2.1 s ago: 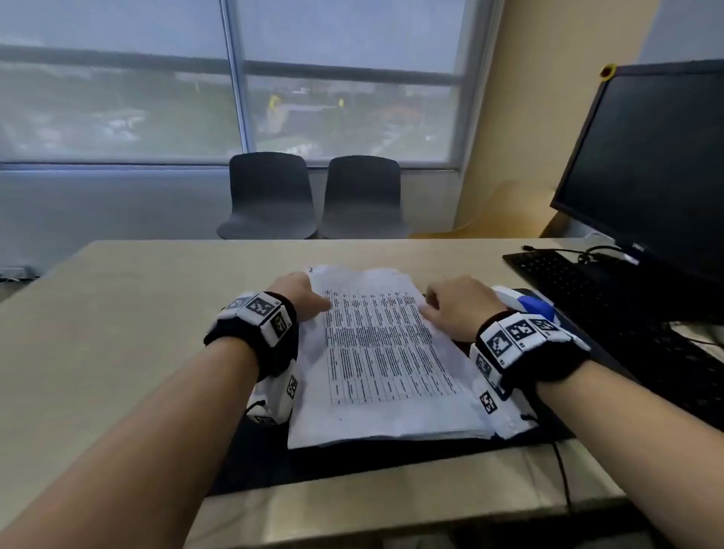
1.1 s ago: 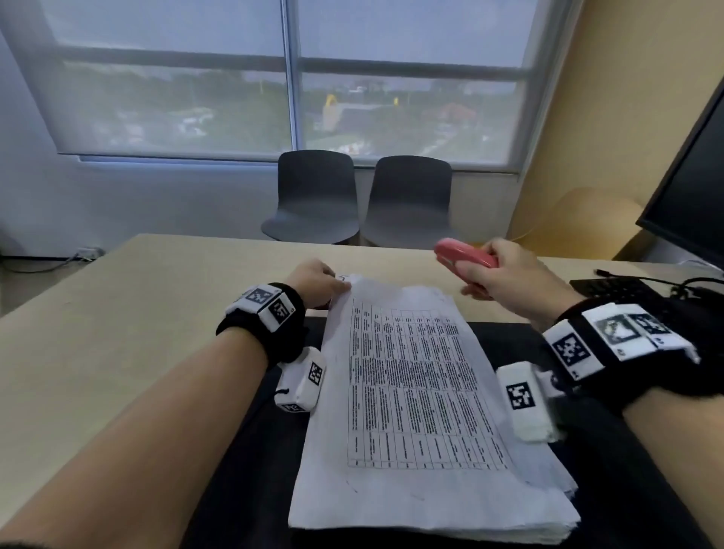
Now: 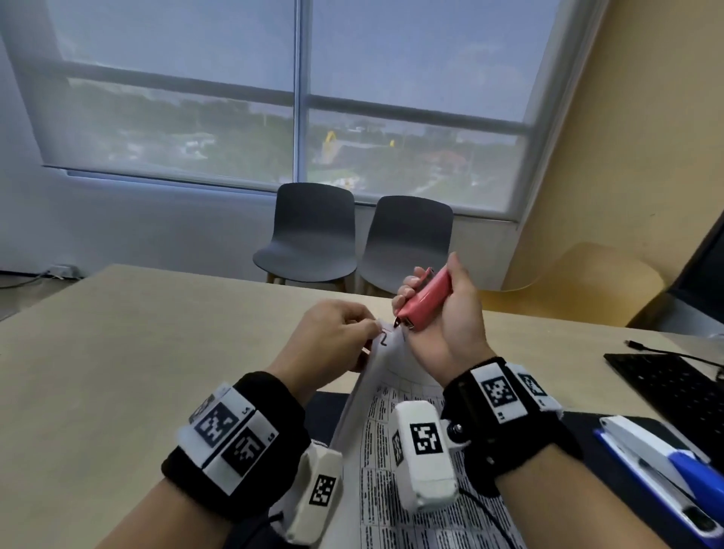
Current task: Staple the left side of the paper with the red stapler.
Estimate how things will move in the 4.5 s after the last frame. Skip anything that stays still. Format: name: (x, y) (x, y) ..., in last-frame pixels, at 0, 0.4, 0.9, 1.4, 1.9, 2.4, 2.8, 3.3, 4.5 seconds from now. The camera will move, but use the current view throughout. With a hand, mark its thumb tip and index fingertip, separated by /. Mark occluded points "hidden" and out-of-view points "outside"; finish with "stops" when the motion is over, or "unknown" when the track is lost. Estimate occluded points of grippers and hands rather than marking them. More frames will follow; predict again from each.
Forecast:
stack of printed papers: (382, 464) (386, 470) (384, 480) (378, 490) (377, 486) (375, 480) (361, 487) (383, 485) (409, 466)
red stapler: (427, 298) (424, 301) (429, 294) (418, 294) (418, 303) (420, 300) (417, 301) (431, 294) (416, 352)
left hand: (377, 322)/(379, 342) (389, 320)/(382, 342) (389, 318)/(380, 345) (385, 325)/(383, 347) (390, 327)/(386, 349) (391, 338)/(384, 352) (389, 339)/(383, 348) (381, 329)/(376, 343) (387, 306)/(381, 318)
right hand: (450, 252)/(419, 271) (455, 254)/(425, 270) (449, 251)/(427, 264) (429, 245)/(419, 260) (426, 257)/(414, 276) (435, 256)/(422, 269) (434, 259)/(421, 271) (450, 249)/(430, 268) (419, 313)/(382, 356)

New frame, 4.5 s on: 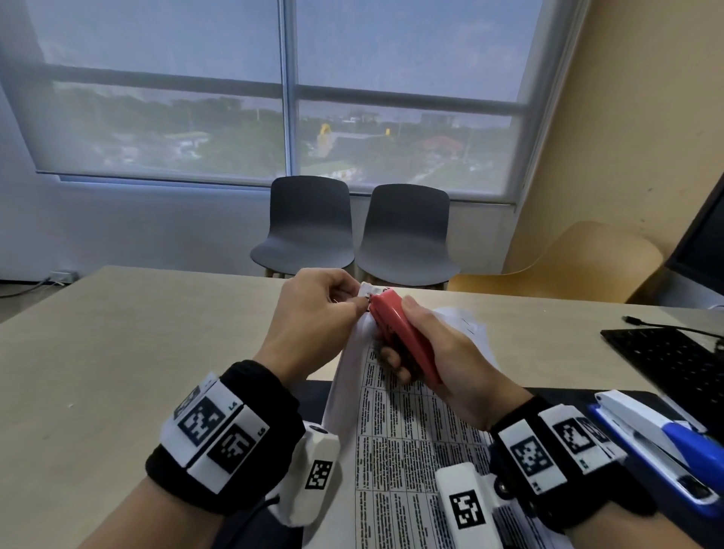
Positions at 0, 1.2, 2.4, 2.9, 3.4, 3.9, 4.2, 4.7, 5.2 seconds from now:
stack of printed papers: (402, 447) (406, 425) (400, 422) (394, 439) (388, 441) (389, 431) (385, 433) (382, 425) (405, 432)
red stapler: (404, 335) (398, 327) (392, 328) (387, 316) (384, 325) (380, 309) (376, 318) (379, 311) (412, 251)
left hand: (375, 290)/(369, 303) (374, 281)/(367, 296) (360, 254)/(346, 298) (351, 253)/(346, 298) (357, 258)/(360, 302) (369, 258)/(371, 309) (359, 260)/(366, 297) (349, 250)/(356, 305) (349, 254)/(347, 307)
right hand: (405, 296)/(370, 340) (408, 288)/(367, 327) (400, 286)/(357, 323) (386, 256)/(362, 303) (379, 258)/(372, 307) (384, 250)/(360, 307) (375, 252)/(340, 298) (384, 256)/(362, 293) (391, 224)/(408, 268)

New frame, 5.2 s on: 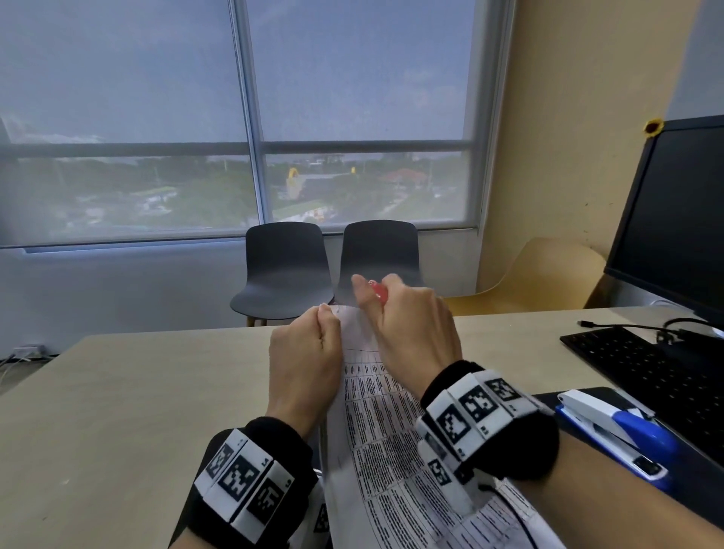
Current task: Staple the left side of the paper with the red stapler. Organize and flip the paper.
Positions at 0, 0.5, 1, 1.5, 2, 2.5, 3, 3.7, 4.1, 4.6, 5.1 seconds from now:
stack of printed papers: (390, 453) (418, 465) (395, 458) (398, 454) (382, 447) (405, 452) (405, 457) (413, 461) (415, 464) (403, 447) (398, 438)
red stapler: (378, 293) (482, 386) hidden hidden hidden hidden hidden hidden (511, 421) stops
left hand: (325, 301)/(328, 348) (331, 301)/(342, 347) (331, 302)/(340, 344) (341, 302)/(345, 345) (336, 297)/(339, 342) (337, 300)/(343, 343) (347, 312)/(342, 346) (358, 308)/(342, 352) (329, 285)/(349, 324) (317, 292)/(318, 329) (305, 286)/(308, 315)
right hand: (356, 273)/(377, 307) (483, 392)/(493, 393) (332, 307)/(339, 308) (340, 307)/(351, 310) (356, 311)/(353, 316) (353, 315)/(356, 313) (348, 312)/(362, 320) (365, 323)/(376, 330) (424, 289)/(435, 303) (489, 383)/(495, 386) (505, 422)/(496, 426)

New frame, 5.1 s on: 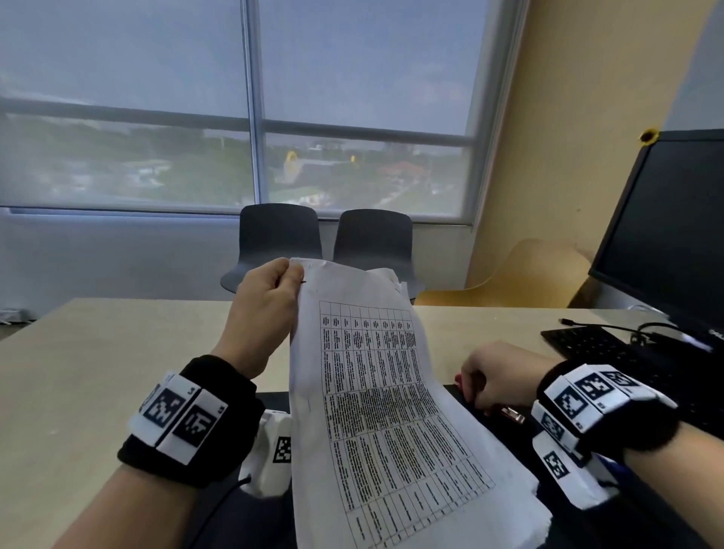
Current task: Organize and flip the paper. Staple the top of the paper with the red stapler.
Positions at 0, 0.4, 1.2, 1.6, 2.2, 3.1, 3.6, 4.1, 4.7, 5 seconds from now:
stack of printed papers: (380, 410) (370, 402) (369, 395) (369, 403) (373, 409) (373, 410) (368, 415) stops
red stapler: (498, 406) (498, 406) (498, 406) (498, 406) (498, 406) (445, 283) (398, 280) (397, 274) (395, 289) (409, 267)
left hand: (301, 258)/(301, 289) (287, 251)/(298, 276) (259, 266)/(267, 281) (271, 291)/(279, 277) (357, 284)/(349, 300) (363, 314)/(349, 333) (360, 310)/(350, 329) (367, 306)/(363, 317) (380, 306)/(373, 314) (366, 304)/(364, 316)
right hand: (482, 404)/(473, 407) (493, 393)/(478, 396) (414, 307)/(397, 301) (412, 282)/(393, 285) (418, 306)/(415, 323) (464, 280)/(446, 271) (401, 240)/(394, 254) (399, 232)/(394, 246) (385, 242)/(385, 269) (422, 230)/(419, 243)

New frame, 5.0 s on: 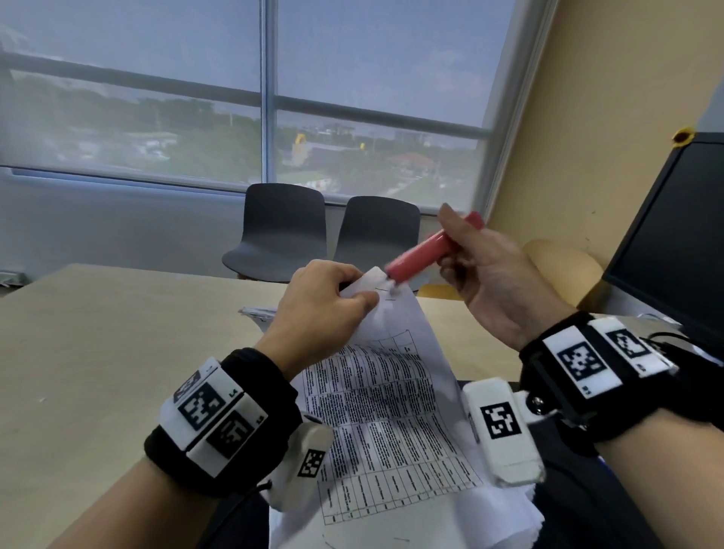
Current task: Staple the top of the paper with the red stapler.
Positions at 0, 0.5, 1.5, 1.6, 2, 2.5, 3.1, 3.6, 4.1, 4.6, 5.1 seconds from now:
red stapler: (430, 250) (409, 314) (406, 330) (408, 321) (402, 328) (404, 330) (410, 326) (403, 329) (408, 334) (409, 328) (413, 319)
left hand: (377, 289)/(373, 301) (366, 287)/(365, 296) (378, 282)/(368, 291) (377, 285)/(370, 290) (372, 280)/(367, 291) (375, 278)/(368, 288) (378, 281)/(374, 286) (378, 282)/(374, 291) (368, 281)/(368, 288) (379, 277)/(373, 285) (382, 292)/(378, 310)
right hand: (444, 213)/(438, 227) (412, 300)/(393, 313) (412, 299)/(378, 322) (413, 292)/(389, 322) (409, 302)/(372, 311) (409, 301)/(375, 315) (413, 298)/(386, 318) (402, 319)/(383, 311) (410, 307)/(384, 328) (416, 297)/(380, 310) (421, 304)/(387, 301)

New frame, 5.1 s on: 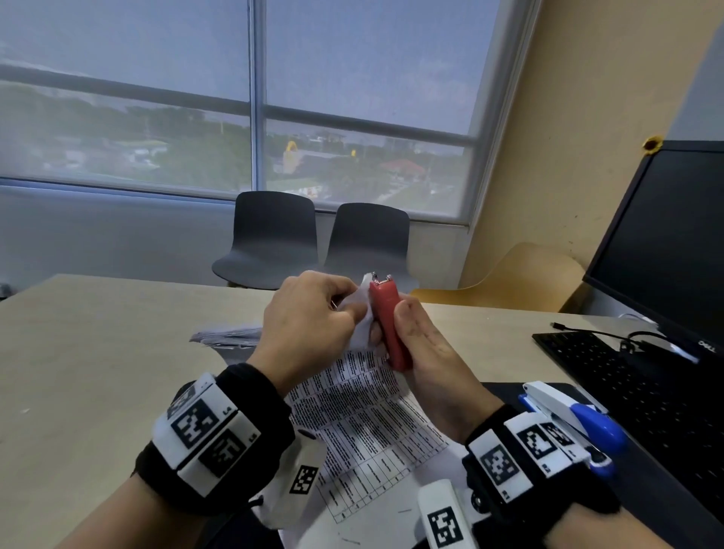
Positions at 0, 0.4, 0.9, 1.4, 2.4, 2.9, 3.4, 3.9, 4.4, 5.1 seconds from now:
red stapler: (390, 323) (430, 330) (473, 378) (475, 395) (475, 395) (475, 395) (475, 395) (475, 395) (483, 389) (405, 321)
left hand: (364, 298)/(361, 315) (354, 298)/(355, 306) (364, 305)/(365, 311) (370, 307)/(367, 321) (363, 297)/(358, 314) (380, 300)/(367, 323) (385, 305)/(369, 320) (351, 288)/(348, 298) (348, 288)/(345, 305) (359, 292)/(341, 317)
right hand: (400, 308)/(369, 305) (437, 299)/(405, 321) (477, 394)/(473, 377) (378, 301)/(386, 303) (384, 300)/(387, 295) (385, 324)/(394, 323) (404, 314)/(399, 319) (457, 351)/(462, 355) (470, 385)/(462, 356) (400, 308)/(393, 319)

